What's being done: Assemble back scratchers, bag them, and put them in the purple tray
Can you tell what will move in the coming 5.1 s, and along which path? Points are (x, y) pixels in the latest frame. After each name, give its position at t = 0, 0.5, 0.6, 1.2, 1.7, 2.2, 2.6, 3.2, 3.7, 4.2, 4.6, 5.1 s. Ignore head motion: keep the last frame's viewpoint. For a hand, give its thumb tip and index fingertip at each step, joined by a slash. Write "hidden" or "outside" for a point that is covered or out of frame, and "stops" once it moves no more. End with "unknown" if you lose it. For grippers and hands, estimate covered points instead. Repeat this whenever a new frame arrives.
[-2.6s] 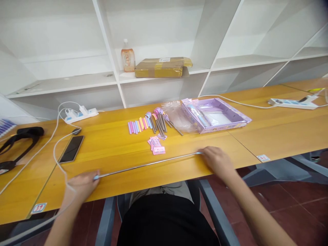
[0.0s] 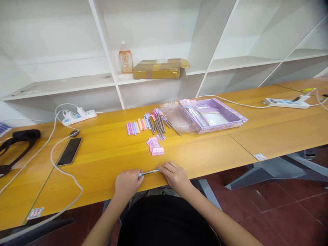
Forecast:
blue telescopic back scratcher: (148, 173) (148, 173) (148, 173) (149, 172) (147, 169) (147, 169) (146, 168) (141, 153) (141, 136) (142, 139) (154, 129) (140, 140)
clear plastic bag: hidden hidden hidden hidden hidden hidden (176, 119) (171, 114) (135, 134) (132, 130) (111, 130) (103, 137)
left hand: (140, 173)/(138, 177) (140, 173)/(137, 177) (140, 173)/(137, 177) (140, 173)/(138, 178) (137, 173)/(137, 177) (137, 172)/(137, 177) (136, 171)/(135, 178) (135, 165)/(138, 164) (141, 143)/(141, 145) (139, 143)/(145, 141) (135, 137)/(143, 137) (116, 130)/(124, 132)
right hand: (163, 171)/(157, 169) (162, 171)/(157, 170) (162, 171)/(158, 170) (162, 170)/(157, 169) (180, 121)/(184, 120) (180, 122)/(186, 120) (184, 123)/(187, 123) (174, 113)/(174, 115) (140, 147)/(133, 144) (149, 133)/(149, 129) (154, 126)/(153, 129) (143, 141)/(142, 141)

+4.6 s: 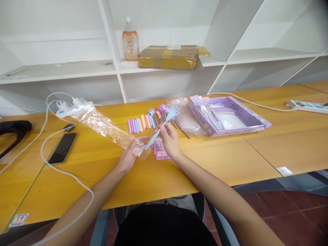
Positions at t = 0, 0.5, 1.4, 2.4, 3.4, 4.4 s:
blue telescopic back scratcher: (160, 130) (143, 140) (140, 142) (124, 141) (119, 135) (126, 131)
clear plastic bag: (108, 128) (98, 136) (96, 134) (100, 138) (115, 133) (122, 129)
left hand: (137, 138)/(146, 138) (115, 128)/(124, 130) (128, 134)/(133, 135) (121, 130)/(126, 135) (143, 146)/(147, 150) (139, 142)/(144, 141)
right hand: (161, 126)/(159, 129) (146, 143)/(144, 142) (145, 145)/(144, 140) (147, 146)/(145, 142) (141, 152)/(142, 145) (142, 150)/(145, 149)

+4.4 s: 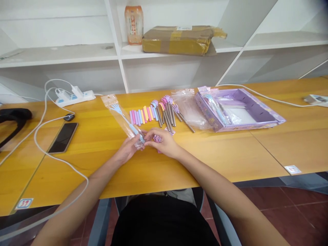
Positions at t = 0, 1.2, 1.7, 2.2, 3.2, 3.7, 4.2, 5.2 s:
blue telescopic back scratcher: (127, 122) (129, 126) (135, 141) (150, 171) (153, 196) (153, 195) (156, 195) (156, 195)
clear plastic bag: (123, 120) (124, 123) (131, 137) (150, 167) (153, 190) (153, 190) (156, 190) (157, 190)
pink label card: (164, 148) (164, 148) (164, 148) (164, 148) (164, 148) (164, 136) (155, 144) (156, 149)
left hand: (140, 134)/(146, 133) (149, 143)/(150, 135) (128, 127)/(131, 124) (145, 137)/(142, 138) (153, 148)/(149, 153) (152, 146)/(153, 146) (156, 156)/(155, 145) (157, 155)/(158, 147)
right hand: (144, 143)/(146, 141) (146, 139)/(148, 140) (147, 151)/(152, 153) (162, 199)/(163, 202) (168, 148)/(173, 150) (170, 139)/(169, 139) (164, 145)/(160, 141) (164, 147)/(159, 146)

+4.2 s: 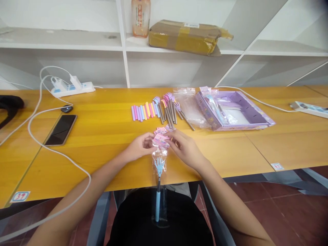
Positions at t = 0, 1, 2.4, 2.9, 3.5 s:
pink label card: (161, 139) (162, 144) (163, 147) stops
left hand: (160, 151)/(158, 141) (161, 150)/(161, 142) (163, 153)/(164, 144) (163, 156)/(166, 140) (162, 153)/(162, 147)
right hand: (168, 141)/(164, 137) (168, 143)/(163, 142) (173, 142)/(164, 138) (171, 144)/(166, 141) (163, 153)/(163, 147)

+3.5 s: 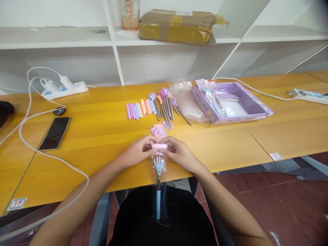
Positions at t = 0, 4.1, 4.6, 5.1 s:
blue telescopic back scratcher: (159, 186) (218, 103) stops
clear plastic bag: (160, 182) (217, 101) stops
left hand: (158, 151)/(158, 145) (157, 148)/(158, 143) (157, 146)/(158, 142) (148, 136)/(150, 136)

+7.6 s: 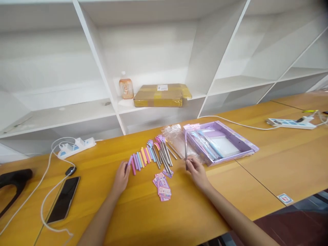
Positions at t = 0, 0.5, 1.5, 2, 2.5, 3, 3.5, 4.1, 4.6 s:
purple handle grip: (129, 163) (142, 173) (145, 179) (146, 178) (149, 179) (149, 180) (149, 179) (149, 180) (153, 183)
metal rod with purple claw: (186, 146) (172, 164) (171, 173) (173, 173) (176, 171) (176, 171) (178, 173) (177, 174) (176, 177)
left hand: (130, 165)/(131, 165) (141, 176)/(144, 173) (144, 182)/(148, 180) (145, 180)/(148, 178) (147, 180)/(150, 179) (147, 180)/(150, 180) (146, 181)/(150, 180) (147, 182)/(150, 181) (151, 185)/(155, 184)
right hand: (186, 160)/(185, 162) (165, 162)/(162, 167) (162, 172)/(159, 177) (164, 171)/(161, 176) (168, 166)/(165, 173) (168, 166)/(165, 174) (168, 170)/(165, 176) (168, 169)/(164, 177) (165, 172)/(158, 177)

